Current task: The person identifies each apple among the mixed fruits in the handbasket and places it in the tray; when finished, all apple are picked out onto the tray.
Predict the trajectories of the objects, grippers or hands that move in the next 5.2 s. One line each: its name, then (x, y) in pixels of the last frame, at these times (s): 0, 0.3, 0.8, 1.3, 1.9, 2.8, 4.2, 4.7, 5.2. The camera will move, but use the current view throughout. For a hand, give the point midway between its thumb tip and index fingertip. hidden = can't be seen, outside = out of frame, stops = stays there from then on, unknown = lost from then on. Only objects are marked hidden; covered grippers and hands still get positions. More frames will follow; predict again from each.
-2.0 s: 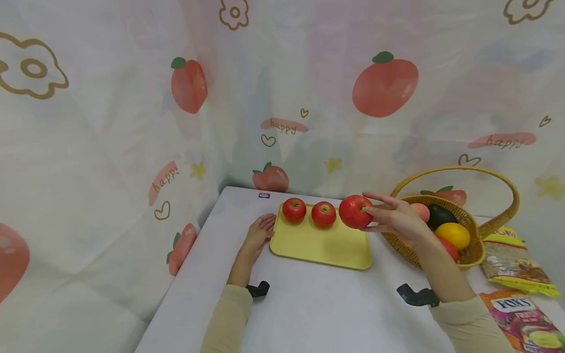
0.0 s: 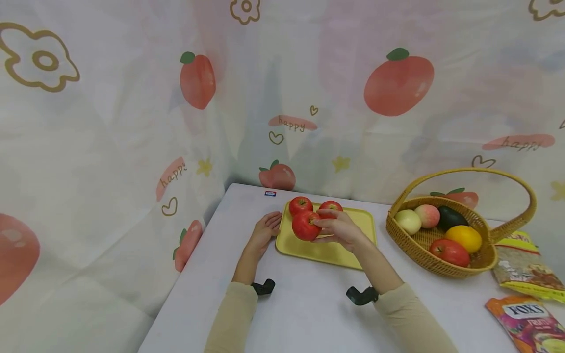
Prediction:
right hand: (326, 216) (321, 219) (319, 224) (323, 224) (344, 213) (374, 201) (442, 216) (456, 223) (452, 230)

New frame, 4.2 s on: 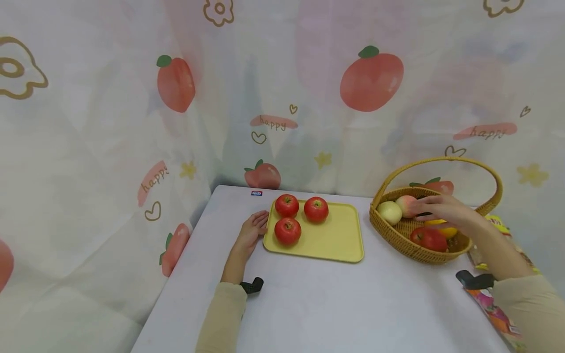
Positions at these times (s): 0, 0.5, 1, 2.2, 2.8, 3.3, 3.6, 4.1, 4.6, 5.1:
red apple: (429, 239) (429, 239) (429, 239) (428, 239) (428, 236) (428, 229) (426, 224) (412, 221) (396, 221) (373, 225)
right hand: (420, 205) (434, 212) (430, 218) (429, 226) (432, 222) (435, 212) (434, 206) (423, 202) (407, 203) (386, 208)

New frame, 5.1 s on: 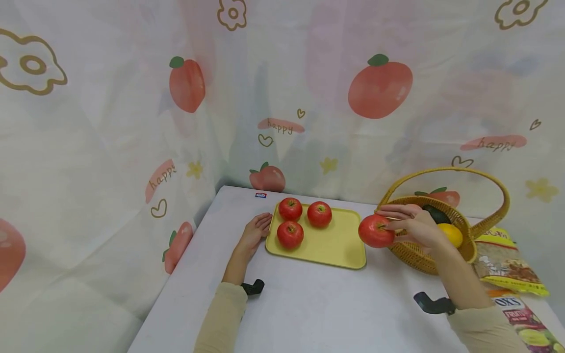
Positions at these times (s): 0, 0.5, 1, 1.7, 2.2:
red apple: (377, 231) (358, 231) (346, 233) (334, 234) hidden
right hand: (390, 215) (371, 216) (360, 218) (349, 222) unknown

